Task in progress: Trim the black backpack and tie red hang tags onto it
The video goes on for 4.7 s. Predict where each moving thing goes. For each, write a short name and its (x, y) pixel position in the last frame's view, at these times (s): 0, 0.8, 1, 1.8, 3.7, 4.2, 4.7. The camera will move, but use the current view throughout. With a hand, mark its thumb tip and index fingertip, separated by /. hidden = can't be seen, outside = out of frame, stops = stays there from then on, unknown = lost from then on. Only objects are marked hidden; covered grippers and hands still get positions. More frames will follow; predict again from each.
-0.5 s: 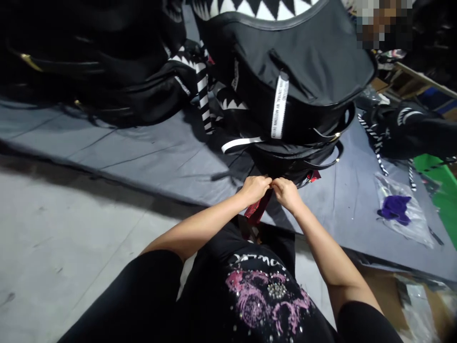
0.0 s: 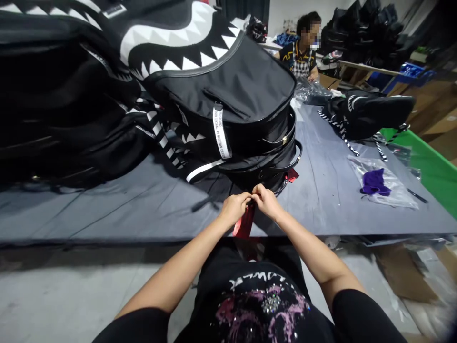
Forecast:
red hang tag with white label: (292, 174) (292, 174) (292, 174) (292, 174) (292, 174) (292, 174) (294, 193)

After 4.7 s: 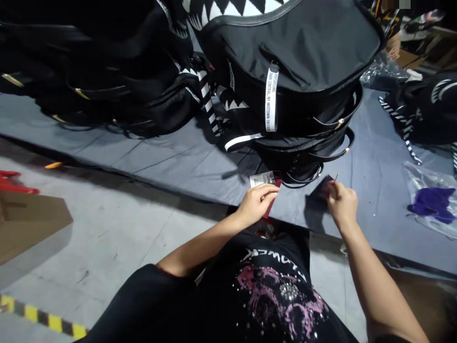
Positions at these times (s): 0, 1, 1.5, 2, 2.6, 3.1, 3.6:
red hang tag with white label: (326, 188) (268, 191) (270, 191) (281, 181) (286, 175) (294, 176) (291, 176)
left hand: (277, 193)/(282, 190) (282, 162)/(287, 163) (289, 162)/(292, 165) (284, 168)/(280, 159) (283, 166)/(286, 164) (292, 170)/(298, 168) (295, 165)/(298, 167)
right hand: (325, 187)/(323, 185) (297, 164)/(296, 158) (304, 162)/(302, 159) (327, 156)/(322, 159) (310, 160)/(303, 158) (305, 160)/(298, 157) (305, 162)/(303, 164)

